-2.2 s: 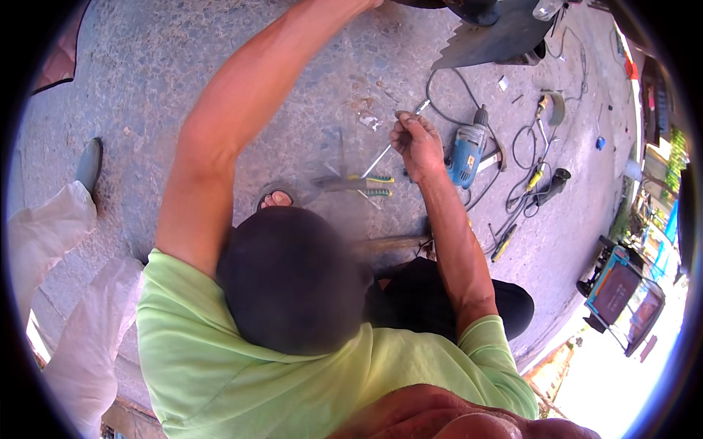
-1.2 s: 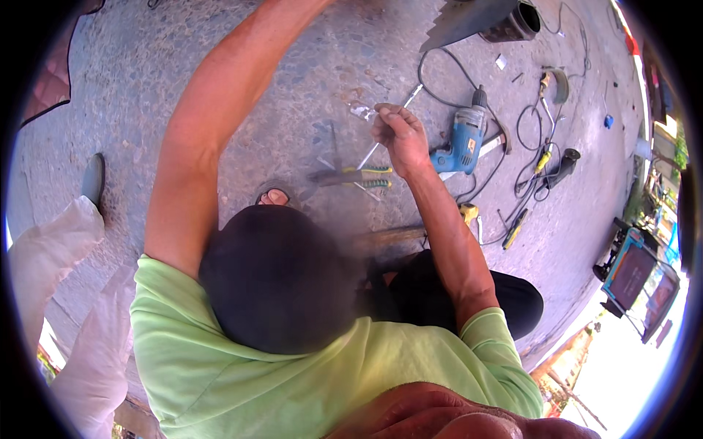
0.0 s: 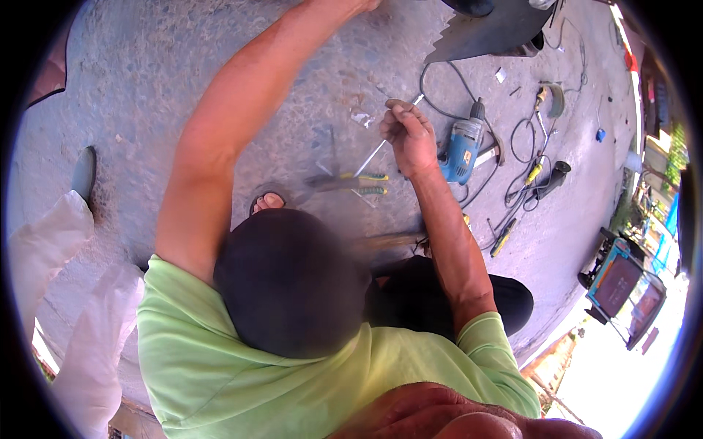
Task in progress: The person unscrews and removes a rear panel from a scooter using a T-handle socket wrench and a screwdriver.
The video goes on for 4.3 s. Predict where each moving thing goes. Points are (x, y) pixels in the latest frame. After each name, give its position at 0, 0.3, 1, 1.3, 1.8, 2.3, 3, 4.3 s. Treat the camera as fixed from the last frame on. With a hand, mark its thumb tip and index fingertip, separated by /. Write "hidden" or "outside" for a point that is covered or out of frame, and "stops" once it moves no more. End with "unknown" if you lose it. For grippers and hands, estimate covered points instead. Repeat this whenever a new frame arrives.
long thin metal screw: (387, 100) (396, 71) (418, 29) (432, 53) (439, 60) (446, 66) (446, 73) (438, 56)
left hand: outside outside (405, 27)/(414, 7) outside outside outside (315, 47)/(316, 36) (310, 47)/(311, 37)
right hand: (397, 109)/(386, 105) (408, 77)/(396, 74) (424, 26)/(417, 26) (436, 62)/(431, 55) (424, 75)/(421, 66) (438, 88)/(436, 78) (440, 95)/(436, 89) (434, 61)/(429, 61)

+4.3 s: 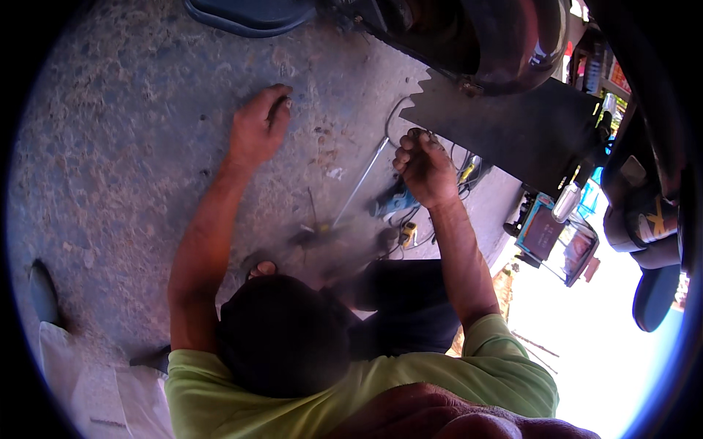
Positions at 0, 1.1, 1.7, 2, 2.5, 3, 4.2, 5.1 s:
long thin metal screw: (428, 134) (419, 84) (429, 97) (418, 99) (401, 101) (395, 126) (396, 131) hidden
left hand: (285, 102)/(285, 88) (359, 84)/(361, 71) (438, 102)/(436, 93) (431, 75)/(431, 68) (424, 22)/(421, 17) (436, 24)/(434, 24) (441, 34)/(438, 34) (453, 31)/(452, 42)
right hand: (426, 141)/(418, 136) (426, 91)/(418, 79) (437, 96)/(434, 90) (438, 84)/(431, 84) (411, 111)/(395, 101) (406, 138)/(387, 122) (406, 144)/(388, 129) (449, 54)/(437, 45)

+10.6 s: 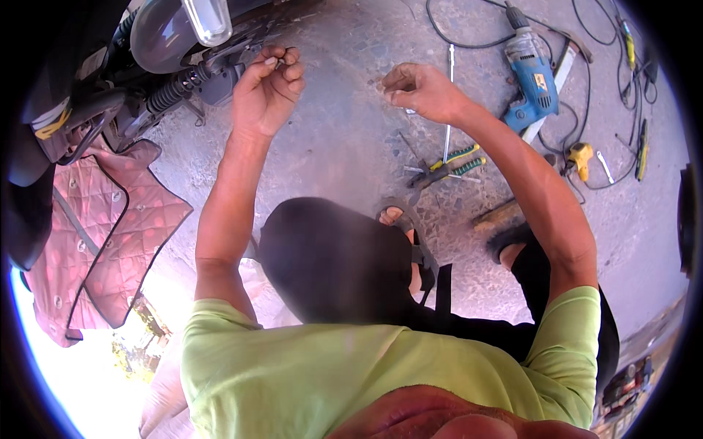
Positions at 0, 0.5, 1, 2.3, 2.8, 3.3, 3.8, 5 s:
dark T-handle screwdriver: (426, 172) (421, 180) (379, 144) (325, 65) (332, 62) (314, 57) (292, 66) (307, 69)
long thin metal screw: (278, 60) (319, 89) (243, 67) hidden hidden hidden hidden hidden
left hand: (266, 65)/(274, 55) (316, 85)/(325, 91) (222, 75)/(242, 71) outside/(273, 10) outside/(278, 6) outside/(282, 4) outside outside
right hand: (386, 99)/(385, 85) (422, 187)/(415, 161) (363, 163)/(368, 124) (345, 51)/(314, 3) (315, 43)/(306, 27) (338, 42)/(331, 11) (309, 47)/(315, 20) (297, 41)/(299, 24)

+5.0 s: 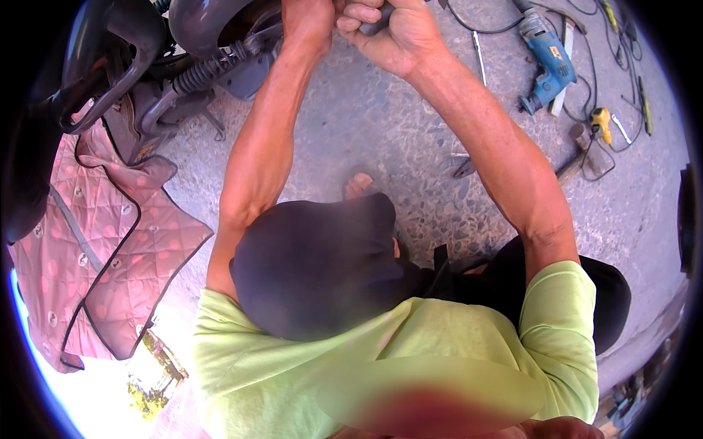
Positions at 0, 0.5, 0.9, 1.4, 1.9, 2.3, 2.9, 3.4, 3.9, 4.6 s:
dark T-handle screwdriver: (378, 21) (385, 17) (363, 23) (362, 24) (382, 25) (437, 31) (426, 133) stops
long thin metal screw: hidden hidden hidden hidden hidden hidden hidden (384, 60) (377, 45) hidden
left hand: outside outside outside outside outside outside (333, 22)/(356, 28) (351, 30)/(390, 37) (349, 22)/(363, 18) outside
right hand: (350, 12)/(349, 1) (354, 14)/outside (359, 12)/outside (363, 17)/outside (362, 12)/(359, 2) (395, 18)/(384, 16) (407, 116)/(408, 90) (388, 66)/(380, 54) (393, 46)/(395, 37) outside

